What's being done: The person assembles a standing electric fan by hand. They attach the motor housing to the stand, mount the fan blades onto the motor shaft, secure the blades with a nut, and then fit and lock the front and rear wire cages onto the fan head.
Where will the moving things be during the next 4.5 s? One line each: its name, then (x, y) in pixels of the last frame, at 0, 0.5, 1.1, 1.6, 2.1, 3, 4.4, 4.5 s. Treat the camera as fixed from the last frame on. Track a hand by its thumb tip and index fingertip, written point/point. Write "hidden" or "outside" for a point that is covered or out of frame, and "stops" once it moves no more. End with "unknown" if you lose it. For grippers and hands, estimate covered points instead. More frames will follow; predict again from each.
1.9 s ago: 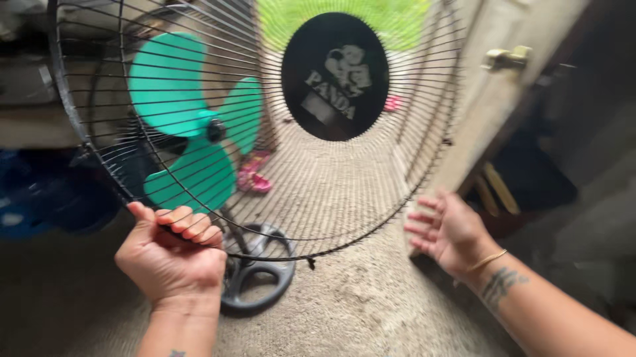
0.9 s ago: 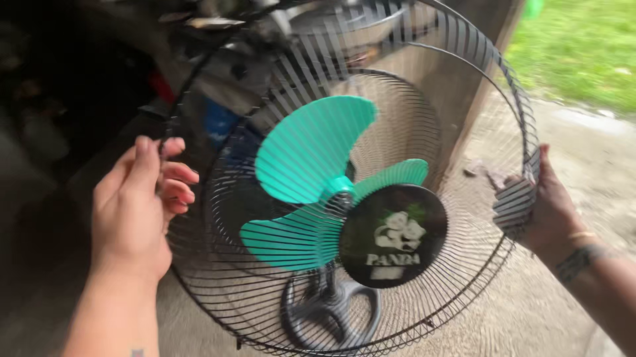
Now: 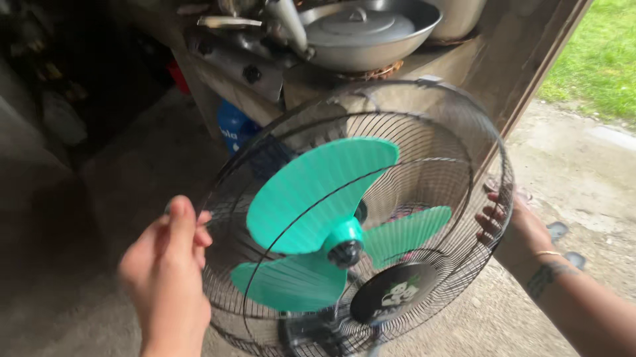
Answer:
black wire front fan cage with Panda logo: (368, 233) (362, 234) (360, 233) (355, 233) (353, 230) (339, 236) (357, 229) (355, 228)
left hand: (181, 203)/(200, 218) (195, 221)/(194, 220) (204, 223)/(203, 215) (186, 233)/(186, 234) (159, 257)/(190, 249) (200, 307)/(209, 296) (202, 258)/(146, 231) (214, 250)/(173, 220)
right hand: (507, 188)/(491, 196) (495, 189)/(478, 196) (501, 194)/(482, 198) (491, 196)/(478, 201) (493, 200)/(478, 201) (489, 195)/(467, 203) (460, 165)/(471, 145) (460, 167)/(472, 147)

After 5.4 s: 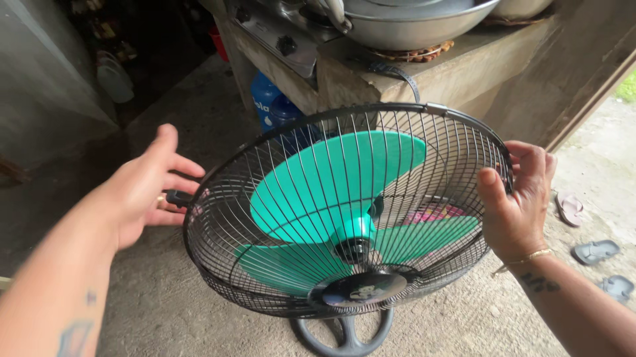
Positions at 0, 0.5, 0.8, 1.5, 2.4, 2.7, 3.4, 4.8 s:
black wire front fan cage with Panda logo: (350, 223) (348, 227) (346, 226) (347, 225) (348, 229) (340, 237) (338, 239) (320, 227)
standing fan with green blades: (353, 236) (354, 238) (352, 239) (351, 240) (351, 241) (349, 246) (352, 251) (329, 238)
left hand: (165, 129)/(200, 174) (211, 162)/(246, 203) (194, 174)/(229, 208) (144, 165)/(205, 193) (335, 283)/(342, 190) (332, 283)/(341, 192) (342, 284)/(348, 199) (200, 194)/(194, 224)
right hand: (480, 172)/(503, 154) (481, 169)/(499, 153) (482, 166)/(499, 151) (483, 161)/(499, 150) (506, 183)/(540, 181) (412, 258)/(449, 229) (389, 163)/(415, 152) (417, 161)/(415, 156)

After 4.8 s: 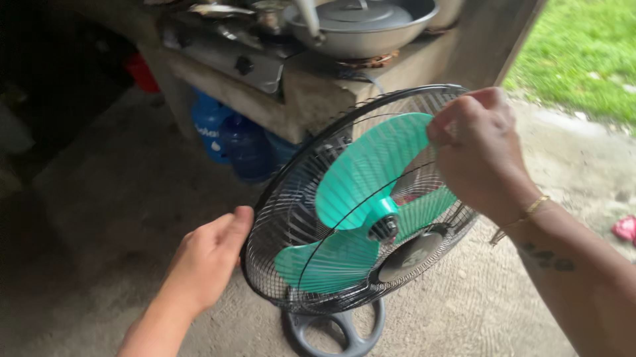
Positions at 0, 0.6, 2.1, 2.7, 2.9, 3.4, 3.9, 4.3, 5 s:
standing fan with green blades: (376, 218) (374, 220) (376, 226) (367, 228) (365, 230) (365, 230) (363, 231) (371, 228) (370, 230)
left hand: (246, 207)/(236, 243) (284, 226)/(242, 247) (242, 205)/(250, 232) (240, 192)/(236, 230) (237, 189)/(237, 227) (248, 190)/(245, 228) (216, 228)/(231, 223) (253, 272)/(253, 262) (258, 273)/(256, 266)
right hand: (439, 135)/(436, 131) (444, 132)/(444, 126) (433, 117)/(444, 86) (322, 154)/(317, 136) (305, 163)/(300, 149) (295, 169)/(298, 158) (297, 164)/(298, 151) (298, 166)/(297, 155) (264, 231)/(242, 224)

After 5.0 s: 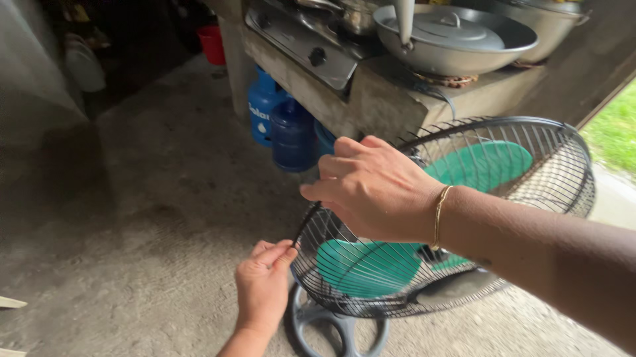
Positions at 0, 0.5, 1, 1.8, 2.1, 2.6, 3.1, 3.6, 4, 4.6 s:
black wire front fan cage with Panda logo: (445, 228) (454, 230) (453, 230) (444, 225) (442, 227) (439, 229) (437, 233) (420, 226) (376, 204) (366, 228)
standing fan with green blades: (425, 243) (429, 241) (430, 240) (432, 236) (427, 236) (424, 239) (419, 239) (396, 217) (354, 179) (349, 193)
left hand: (293, 251)/(292, 244) (302, 248)/(299, 241) (301, 249)/(299, 242) (289, 241)/(288, 235) (291, 238)/(290, 230) (314, 186)/(315, 193) (314, 199)/(323, 184) (311, 235)/(322, 197) (317, 225)/(330, 194) (320, 232)/(328, 201)
right hand: (329, 211)/(310, 198) (346, 194)/(322, 200) (347, 196)/(332, 204) (379, 166)/(389, 142) (375, 153)/(400, 145) (377, 159)/(404, 150) (370, 162)/(392, 157) (373, 163)/(383, 161) (330, 207)/(343, 206) (318, 208)/(326, 237)

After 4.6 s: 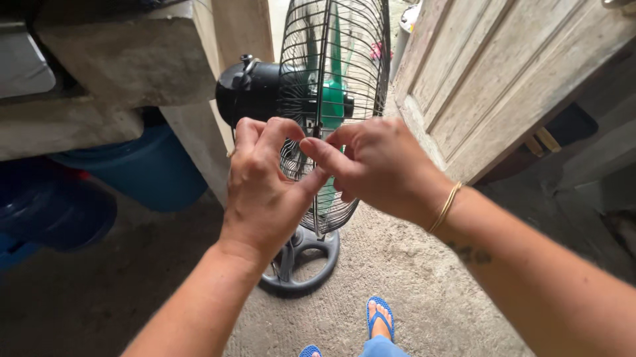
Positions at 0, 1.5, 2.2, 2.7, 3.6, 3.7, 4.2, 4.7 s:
black wire front fan cage with Panda logo: (353, 109) (353, 99) (355, 103) (352, 106) (354, 113) (353, 115) (358, 121) (358, 108)
standing fan with green blades: (303, 109) (292, 113) (297, 114) (294, 118) (306, 121) (306, 122) (310, 126) (316, 113)
left hand: (328, 162)/(299, 137) (327, 159)/(335, 161) (333, 152)/(336, 156) (319, 148)/(317, 148) (315, 146)/(308, 173) (321, 139)/(306, 167) (327, 137)/(306, 166) (317, 156)/(289, 184)
right hand: (305, 148)/(323, 166) (314, 151)/(330, 168) (328, 153)/(331, 167) (315, 152)/(325, 169) (312, 198)/(326, 176) (312, 199)/(332, 178) (315, 197)/(334, 171) (401, 134)/(402, 127)

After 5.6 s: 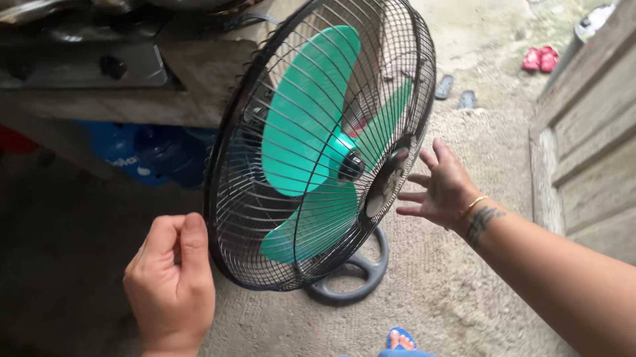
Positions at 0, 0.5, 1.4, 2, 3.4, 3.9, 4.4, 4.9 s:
black wire front fan cage with Panda logo: (338, 154) (341, 139) (298, 156) (316, 167) (314, 155) (316, 151) (320, 148) (311, 154)
standing fan with green blades: (328, 159) (327, 150) (305, 151) (307, 162) (326, 155) (326, 147) (329, 146) (318, 153)
left hand: (197, 218)/(196, 233) (234, 289)/(254, 289) (285, 281)/(276, 272) (304, 254)/(304, 224) (278, 271)/(276, 228) (268, 257)/(272, 214) (275, 252)/(275, 210) (271, 283)/(276, 245)
right hand: (438, 140)/(421, 153) (416, 115)/(411, 135) (419, 106)/(406, 121) (420, 102)/(401, 112) (409, 53)/(403, 59) (409, 50)/(395, 48) (409, 50)/(398, 49) (408, 50)/(401, 51)

